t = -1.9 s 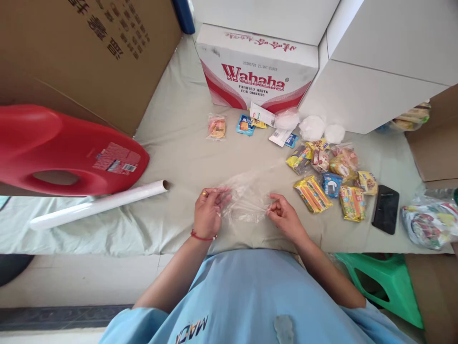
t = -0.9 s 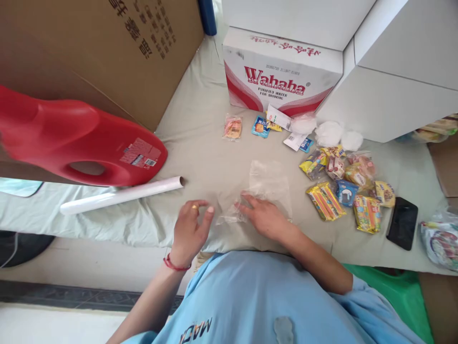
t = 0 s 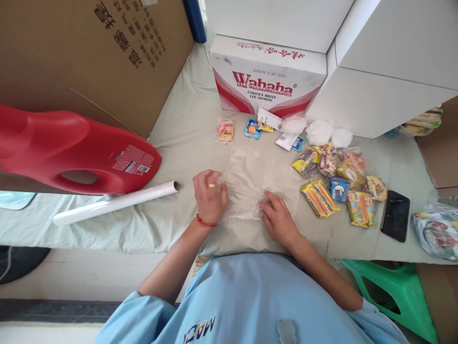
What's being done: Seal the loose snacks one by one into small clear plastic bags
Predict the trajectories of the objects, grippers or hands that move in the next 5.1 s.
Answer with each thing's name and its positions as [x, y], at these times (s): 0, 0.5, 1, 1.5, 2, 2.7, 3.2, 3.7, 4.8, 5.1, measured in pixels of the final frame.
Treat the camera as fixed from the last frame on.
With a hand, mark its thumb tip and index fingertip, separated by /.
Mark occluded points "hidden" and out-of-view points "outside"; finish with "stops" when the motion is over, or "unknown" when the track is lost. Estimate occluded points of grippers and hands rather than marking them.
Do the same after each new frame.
clear plastic wrap sheet: [256, 189] [255, 196] [253, 194] [255, 198] [254, 206] stops
yellow snack packet with black stripe: [266, 126] [266, 126] [266, 126] [266, 126] [266, 126] [257, 161] [249, 193] stops
blue snack packet: [297, 144] [297, 144] [297, 144] [297, 144] [297, 144] [297, 144] [297, 144] [293, 143] [261, 149] [246, 124]
left hand: [226, 184]/[226, 176] [223, 215]/[228, 194] [216, 202]/[224, 195] [245, 189]/[247, 181] [237, 190]/[238, 173] stops
right hand: [264, 212]/[257, 205] [279, 240]/[269, 240] [228, 235]/[217, 231] [228, 241]/[218, 236] [276, 143]/[273, 145] [268, 163]/[275, 168] [256, 208]/[250, 196] [291, 147]/[296, 136] [264, 152]/[267, 148] [233, 138]/[235, 129]

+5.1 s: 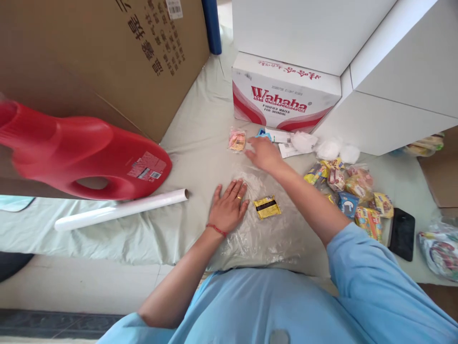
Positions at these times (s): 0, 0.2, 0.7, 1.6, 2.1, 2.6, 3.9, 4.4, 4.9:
pink snack packet: [237, 141] [237, 136] [246, 145] [256, 213] [273, 210] [265, 208] [255, 208] [262, 210] [266, 209]
blue snack packet: [264, 138] [272, 146] stops
right hand: [246, 148]/[248, 139] [225, 157]/[224, 146] [252, 151]/[251, 145] [265, 221]/[254, 204] [270, 205]/[263, 205] [267, 222]/[259, 198] [254, 214]/[253, 197] [268, 226]/[266, 206] [288, 252]/[286, 256]

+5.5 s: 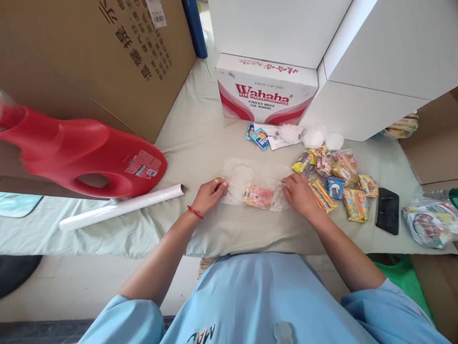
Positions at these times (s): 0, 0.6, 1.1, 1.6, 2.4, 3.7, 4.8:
yellow snack packet with black stripe: hidden hidden hidden hidden [245, 198] [247, 186] [243, 188]
pink snack packet: [258, 197] [255, 195] [262, 194] [258, 197] [251, 193] [256, 186] [249, 184]
left hand: [228, 183]/[226, 192] [241, 203]/[252, 193] [254, 204]/[262, 196] [252, 205]/[260, 199] [236, 192]/[229, 194] [260, 203]/[264, 194] [260, 213]/[265, 199]
right hand: [283, 186]/[280, 186] [255, 195]/[248, 189] [263, 170]/[265, 158] [259, 195]/[252, 191] [252, 205]/[243, 204] [264, 221]/[256, 221] [254, 177]/[254, 180]

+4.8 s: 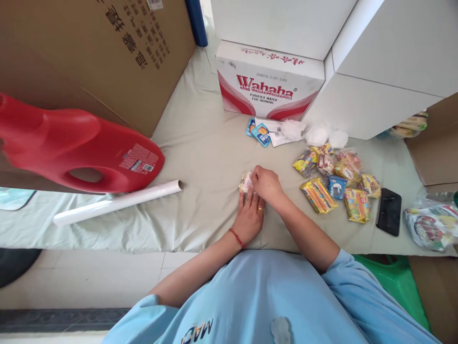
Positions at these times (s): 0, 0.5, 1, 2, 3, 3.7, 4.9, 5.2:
clear plastic wrap sheet: [248, 184] [246, 183] [268, 198] [357, 152] [363, 152] stops
yellow snack packet with black stripe: [243, 185] [252, 190] [264, 197] [357, 152] [363, 152] stops
pink snack packet: [248, 182] [247, 181] [271, 197] hidden hidden hidden hidden hidden
left hand: [259, 211]/[265, 197] [247, 185]/[244, 183] [269, 219]/[278, 204] [251, 211]/[256, 210] stops
right hand: [254, 174]/[254, 177] [252, 178]/[251, 181] [278, 200]/[278, 200] [365, 150]/[366, 148] unknown

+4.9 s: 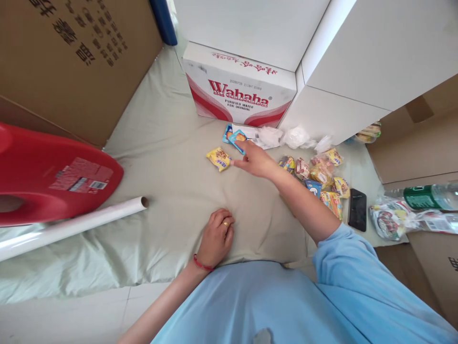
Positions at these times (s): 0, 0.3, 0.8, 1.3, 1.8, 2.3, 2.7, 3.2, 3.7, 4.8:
clear plastic wrap sheet: [295, 137] [292, 135] [276, 161] [263, 209] [254, 207] [246, 202] [244, 208] [243, 212] [244, 215] [245, 209]
left hand: [230, 224]/[237, 223] [231, 224]/[237, 223] [231, 222]/[236, 220] [259, 214]/[257, 219] [244, 209]/[241, 217] [233, 205]/[231, 207] [236, 208]/[236, 209] [236, 215]/[228, 208] [246, 216]/[239, 199] [204, 218]/[191, 212]
right hand: [234, 163]/[233, 149] [286, 133]/[288, 130] [284, 165]/[287, 165] [272, 205]/[272, 211] [262, 214]/[265, 215] [265, 216]/[262, 216] [254, 218]/[250, 217] [260, 211]/[260, 211] [260, 217]/[260, 218] [285, 197]/[286, 199]

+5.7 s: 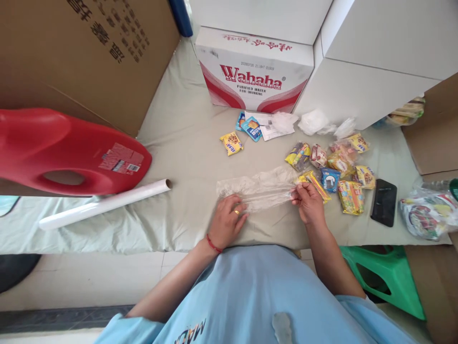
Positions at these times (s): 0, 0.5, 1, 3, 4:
clear plastic wrap sheet: [258, 189] [256, 186] [259, 190] [241, 201] [248, 197]
left hand: [246, 214]/[247, 209] [243, 207]/[245, 208] [241, 203]/[242, 206] [204, 167]/[200, 165] [228, 188]/[227, 172]
right hand: [297, 184]/[298, 187] [298, 187]/[300, 182] [271, 199]/[282, 190] [281, 199]/[283, 202] [265, 205]/[263, 188]

